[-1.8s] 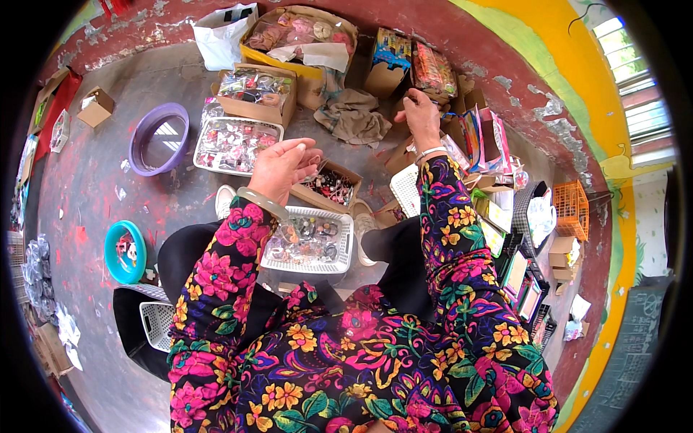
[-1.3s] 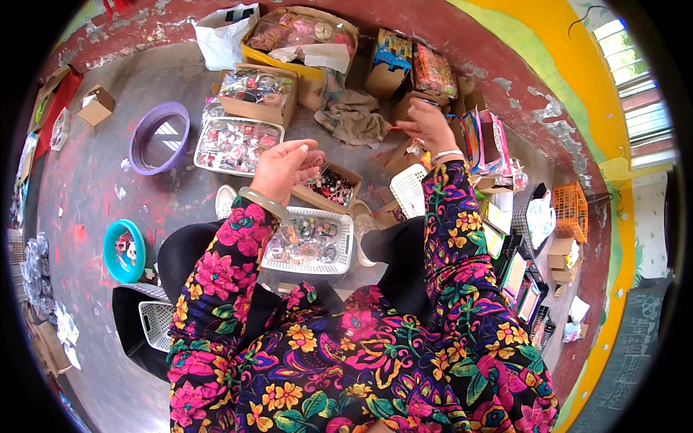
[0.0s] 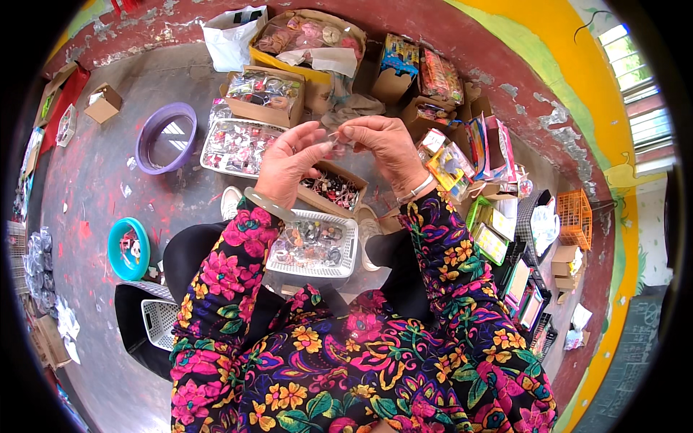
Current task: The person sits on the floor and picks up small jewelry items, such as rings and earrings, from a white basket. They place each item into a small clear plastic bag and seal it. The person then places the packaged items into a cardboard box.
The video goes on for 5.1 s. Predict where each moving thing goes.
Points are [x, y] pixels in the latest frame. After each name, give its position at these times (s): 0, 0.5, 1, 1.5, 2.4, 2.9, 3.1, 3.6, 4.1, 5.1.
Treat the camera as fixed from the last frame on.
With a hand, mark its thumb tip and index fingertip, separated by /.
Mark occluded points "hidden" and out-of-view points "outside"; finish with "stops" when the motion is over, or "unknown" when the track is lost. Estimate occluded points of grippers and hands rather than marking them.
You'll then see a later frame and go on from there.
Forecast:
small clear bag with pink beaded hair tie: [339, 144] [335, 148] [329, 150] [328, 148] [312, 135] [312, 130] [320, 136] [319, 152] [333, 155] [338, 160]
left hand: [321, 142]/[318, 125] [328, 154]/[331, 151] [319, 144]/[327, 143] [313, 139]/[325, 137] [293, 134]/[303, 132] [294, 135]/[303, 133] [308, 141]/[319, 140] [302, 134]/[309, 130] [311, 140]/[321, 138] [309, 142]/[322, 138]
right hand: [353, 128]/[344, 130] [349, 130]/[342, 131] [344, 139]/[339, 141] [347, 130]/[342, 133] [333, 149]/[335, 154] [342, 141]/[337, 143] [341, 136]/[337, 137] [339, 143]/[335, 147] [346, 133]/[341, 130] [352, 140]/[338, 133]

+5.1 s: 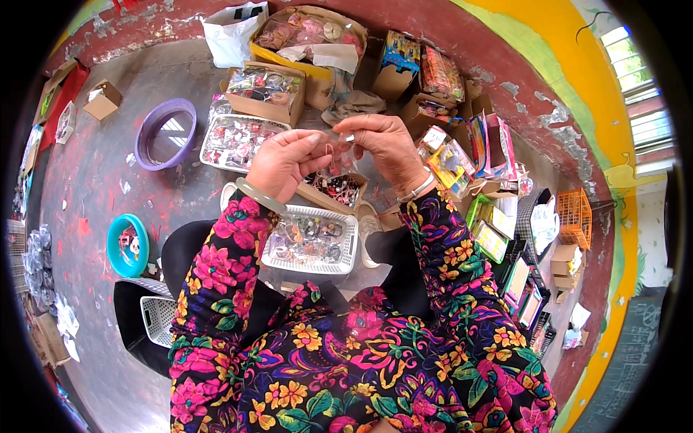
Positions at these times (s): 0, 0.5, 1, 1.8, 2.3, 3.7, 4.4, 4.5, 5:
small clear bag with pink beaded hair tie: [339, 155] [336, 157] [335, 159] [332, 151] [336, 147] [347, 140] [332, 125] [331, 128] [341, 137]
right hand: [353, 135]/[339, 128] [354, 134]/[340, 133] [352, 137]/[338, 137] [343, 131]/[336, 132] [350, 126]/[348, 125] [365, 120]/[363, 122] [379, 103]/[370, 110] [379, 100]/[367, 107] [368, 108]/[360, 118]

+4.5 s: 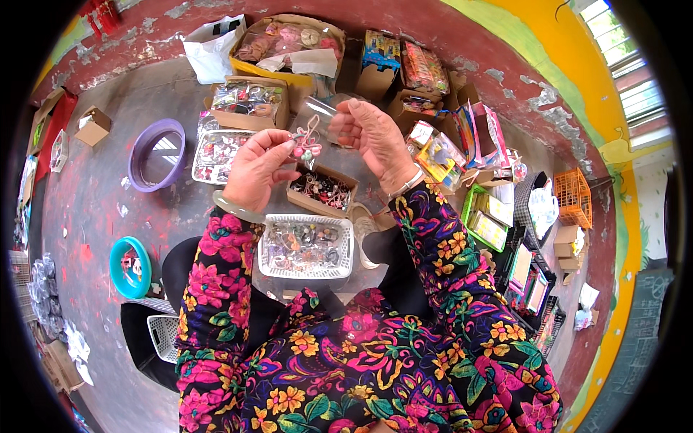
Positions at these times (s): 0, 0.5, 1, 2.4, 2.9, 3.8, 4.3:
small clear bag with pink beaded hair tie: [310, 135] [321, 143] [302, 129] [309, 138] [304, 146] [300, 151] [305, 141]
left hand: [287, 143]/[293, 137] [297, 146]/[304, 140] [278, 142]/[277, 133] [284, 144]/[289, 145] [295, 148]/[296, 150] [293, 156]/[292, 151] [295, 148]/[297, 152]
right hand: [355, 103]/[344, 110] [344, 111]/[338, 122] [341, 112]/[331, 125] [328, 120]/[321, 131] [317, 131]/[312, 140] [308, 147]/[306, 148] [322, 128]/[315, 140]

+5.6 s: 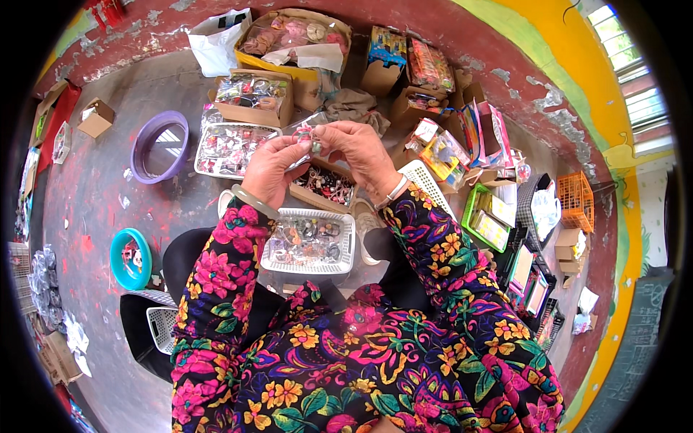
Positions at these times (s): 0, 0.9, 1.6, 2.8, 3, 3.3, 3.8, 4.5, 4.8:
small clear bag with pink beaded hair tie: [309, 140] [311, 141] [307, 136] [308, 157] [310, 160] [299, 161] [308, 155] stops
left hand: [302, 145]/[304, 142] [310, 153]/[307, 140] [297, 138]/[302, 139] [291, 133]/[305, 135] [290, 133]/[302, 137] [281, 133]/[291, 136] [304, 145]/[310, 145] [294, 133]/[305, 138] [287, 133]/[298, 138]
right hand: [323, 126]/[318, 137] [327, 124]/[320, 128] [322, 125]/[318, 128] [322, 131]/[320, 137] [323, 129]/[321, 139] [313, 140]/[313, 146] [319, 137]/[319, 141] [327, 123]/[321, 137] [322, 127]/[318, 141]

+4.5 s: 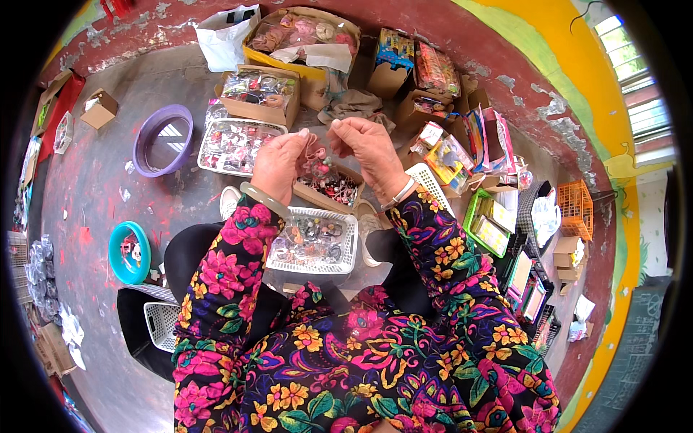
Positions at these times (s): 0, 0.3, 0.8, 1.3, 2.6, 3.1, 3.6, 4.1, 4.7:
small clear bag with pink beaded hair tie: [315, 158] [314, 155] [312, 148] [303, 141] [316, 184] [291, 241] hidden hidden hidden
left hand: [305, 131]/[316, 137] [297, 132]/[308, 137] [287, 128]/[301, 132] [276, 125]/[291, 127] [250, 125]/[264, 123] [262, 126]/[277, 125] [251, 121]/[266, 119] [220, 109]/[228, 118] [253, 119]/[262, 125]
right hand: [338, 123]/[332, 136] [333, 127]/[329, 141] [330, 131]/[328, 144] [323, 134]/[324, 145] [329, 181]/[329, 176] [307, 235]/[306, 228] [338, 144]/[335, 142] [454, 193]/[455, 196] [427, 218]/[433, 217]

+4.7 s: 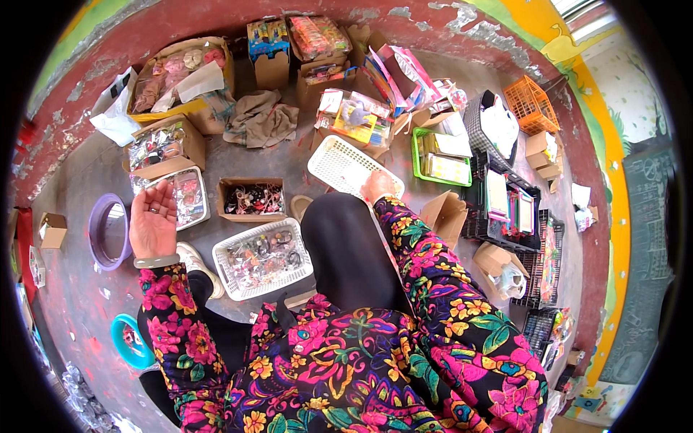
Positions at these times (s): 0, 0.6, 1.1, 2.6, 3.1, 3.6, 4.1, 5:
stack of clear plastic bags with red strip: hidden [381, 205] hidden [208, 195] [197, 197] [195, 198] [194, 196] [203, 195]
left hand: [141, 192]/[150, 193] [156, 189]/[166, 190] [241, 221]/[222, 174] [211, 198]/[217, 186] [202, 194]/[206, 181] [201, 197]/[205, 185] [202, 196]/[206, 182] [211, 196]/[214, 184]
right hand: [367, 183]/[373, 179] [364, 181]/[371, 175] [252, 199]/[244, 193] [207, 179]/[212, 164] [203, 185]/[216, 176] [197, 198]/[209, 189] [202, 187]/[209, 185] [205, 183]/[208, 180]

